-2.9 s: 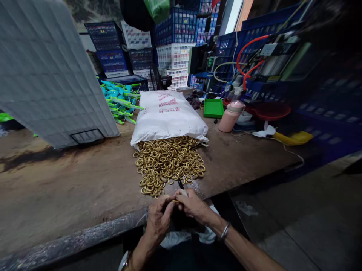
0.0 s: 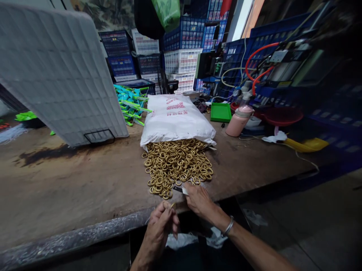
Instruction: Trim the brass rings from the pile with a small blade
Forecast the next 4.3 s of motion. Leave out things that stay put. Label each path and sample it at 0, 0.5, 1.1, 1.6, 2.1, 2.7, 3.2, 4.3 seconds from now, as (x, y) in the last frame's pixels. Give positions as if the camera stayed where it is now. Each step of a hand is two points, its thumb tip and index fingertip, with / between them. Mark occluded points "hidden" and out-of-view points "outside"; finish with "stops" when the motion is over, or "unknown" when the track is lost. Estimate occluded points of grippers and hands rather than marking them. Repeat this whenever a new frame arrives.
small blade with white-wrapped handle: (183, 190) (157, 186) (180, 181) (183, 186) (180, 189) (182, 187) (175, 197) (172, 191)
brass ring: (173, 205) (159, 213) hidden hidden hidden hidden hidden hidden
brass ring: hidden hidden hidden (172, 193) (172, 195) (171, 195) (168, 196) (165, 200)
left hand: (171, 207)/(172, 215) (157, 209)/(161, 203) (162, 193)/(162, 190) (171, 195)/(172, 198) (173, 193)/(174, 205) (170, 194)/(171, 201) (169, 196)/(170, 202) (165, 200)/(167, 210)
right hand: (190, 195)/(184, 193) (163, 188)/(160, 186) (171, 182)/(172, 186) (174, 188)/(177, 196) (174, 190)/(178, 196) (177, 188)/(178, 195) (182, 204)/(174, 199) (166, 195)/(169, 204)

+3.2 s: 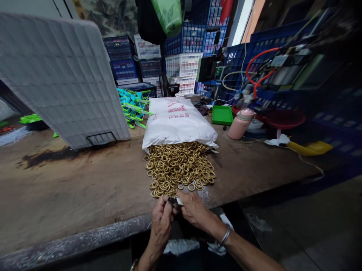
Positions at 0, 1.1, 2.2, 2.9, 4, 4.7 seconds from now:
small blade with white-wrapped handle: (178, 201) (175, 195) (176, 185) (168, 180) (182, 183) (177, 187)
left hand: (172, 199)/(172, 206) (168, 204)/(169, 214) (164, 205)/(164, 212) (153, 200)/(157, 202) (172, 199)/(175, 197) (170, 193)/(172, 202)
right hand: (185, 208)/(177, 203) (169, 198)/(172, 208) (183, 188)/(178, 187) (170, 183)/(169, 184) (174, 190)/(173, 192) (170, 190)/(173, 197)

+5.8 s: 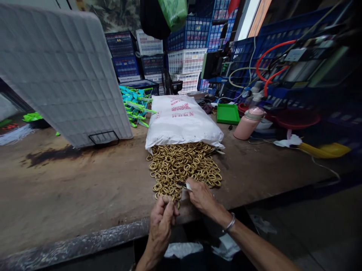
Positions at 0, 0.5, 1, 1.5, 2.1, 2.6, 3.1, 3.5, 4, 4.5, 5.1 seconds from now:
small blade with white-wrapped handle: (186, 185) (175, 200) (180, 199) (178, 200) (186, 191) (184, 194) (184, 191) (186, 192) (184, 194) (185, 193) (178, 205)
brass ring: (174, 201) (169, 202) (163, 206) (161, 206) hidden hidden hidden hidden hidden hidden hidden
brass ring: hidden hidden hidden hidden hidden (176, 202) (176, 206) (174, 203) (175, 202) (175, 204) (169, 205)
left hand: (173, 202)/(174, 209) (171, 199)/(170, 206) (162, 207)/(166, 213) (162, 210)/(165, 212) (166, 211)/(166, 206) (168, 204)/(169, 206) (176, 206)/(176, 204) (173, 201)/(173, 203) (178, 204)/(177, 207) (173, 204)/(175, 210) (170, 205)/(171, 209)
right hand: (193, 192)/(187, 190) (183, 201)/(177, 197) (185, 201)/(182, 199) (183, 202)/(179, 200) (182, 194)/(179, 193) (179, 199)/(176, 199) (178, 199)/(175, 200) (174, 199)/(174, 202) (174, 199)/(175, 202) (175, 197)/(179, 206) (184, 210)/(177, 210)

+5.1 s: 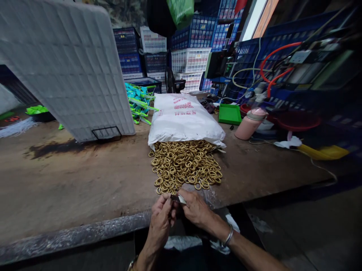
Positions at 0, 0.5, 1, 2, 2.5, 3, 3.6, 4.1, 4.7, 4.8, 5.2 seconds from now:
small blade with white-wrapped handle: (180, 199) (185, 187) (177, 187) (190, 189) (189, 186) (188, 187) (185, 187) (184, 185) (184, 190) (185, 188) (187, 188)
handful of brass rings: hidden hidden (160, 216) hidden hidden hidden hidden hidden hidden hidden (170, 214)
left hand: (172, 197)/(174, 201) (171, 202)/(172, 207) (160, 201)/(164, 200) (178, 193)/(177, 199) (180, 198)/(178, 190) (178, 200)/(181, 200) (179, 195)/(180, 204) (171, 195)/(174, 200) (173, 194)/(175, 204) (173, 195)/(176, 201) (173, 196)/(176, 200)
right hand: (185, 204)/(179, 203) (194, 192)/(187, 190) (181, 190)/(179, 187) (182, 190)/(182, 195) (181, 191)/(179, 193) (180, 189)/(179, 197) (177, 191)/(180, 203) (176, 186)/(180, 200) (176, 188)/(181, 199) (177, 189)/(181, 199) (179, 189)/(183, 202)

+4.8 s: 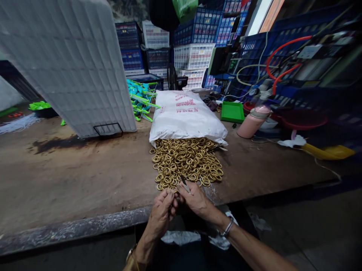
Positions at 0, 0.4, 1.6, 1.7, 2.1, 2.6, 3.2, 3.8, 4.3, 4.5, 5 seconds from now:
small blade with white-wrapped handle: (186, 185) (188, 184) (186, 184) (184, 183) (174, 179) (181, 182) (190, 183) (201, 191) (205, 201) (206, 204) (208, 208)
brass ring: (175, 193) (176, 192) (171, 193) (168, 195) hidden hidden hidden hidden hidden hidden hidden
brass ring: hidden hidden hidden hidden hidden hidden (182, 190) (193, 197) (196, 211) stops
handful of brass rings: hidden (170, 209) (167, 214) (164, 210) (161, 210) (163, 203) hidden hidden hidden hidden hidden
left hand: (173, 191)/(176, 198) (173, 192)/(176, 197) (169, 194)/(171, 200) (167, 193)/(169, 198) (162, 195)/(166, 191) (166, 189)/(167, 193) (182, 187)/(182, 192) (194, 197)/(192, 203) (197, 212)/(196, 216) (197, 217)/(197, 221) (198, 217)/(195, 219)
right hand: (178, 186)/(181, 196) (180, 186)/(183, 198) (193, 190)/(187, 188) (190, 188)/(185, 187) (175, 182)/(176, 181) (183, 184)/(180, 184) (183, 182)/(185, 194) (193, 191)/(195, 197) (198, 202)/(199, 211) (198, 204)/(201, 215) (201, 205)/(202, 215)

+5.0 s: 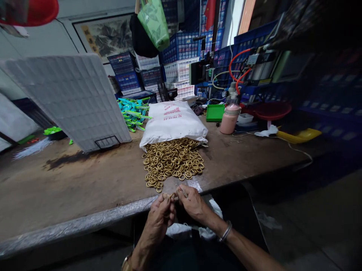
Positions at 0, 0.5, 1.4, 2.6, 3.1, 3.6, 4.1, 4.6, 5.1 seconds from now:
small blade with white-wrapped handle: (184, 193) (185, 192) (179, 175) (185, 182) (184, 182) (184, 182) (178, 190) (182, 180) (178, 171)
brass ring: hidden hidden hidden (176, 188) (176, 187) (175, 188) (170, 187) (173, 190) (166, 196)
left hand: (169, 197)/(171, 202) (175, 202)/(176, 209) (185, 210)/(185, 217) (175, 186)/(176, 195) (175, 187)/(178, 193) (173, 187)/(174, 194) (171, 187)/(173, 195) (172, 191)/(176, 198) (166, 189)/(168, 191)
right hand: (177, 191)/(179, 199) (192, 196)/(186, 195) (183, 177)/(179, 177) (178, 184)/(180, 190) (178, 183)/(178, 187) (179, 183)/(179, 189) (184, 196)/(178, 195) (187, 183)/(182, 181) (183, 173)/(182, 173)

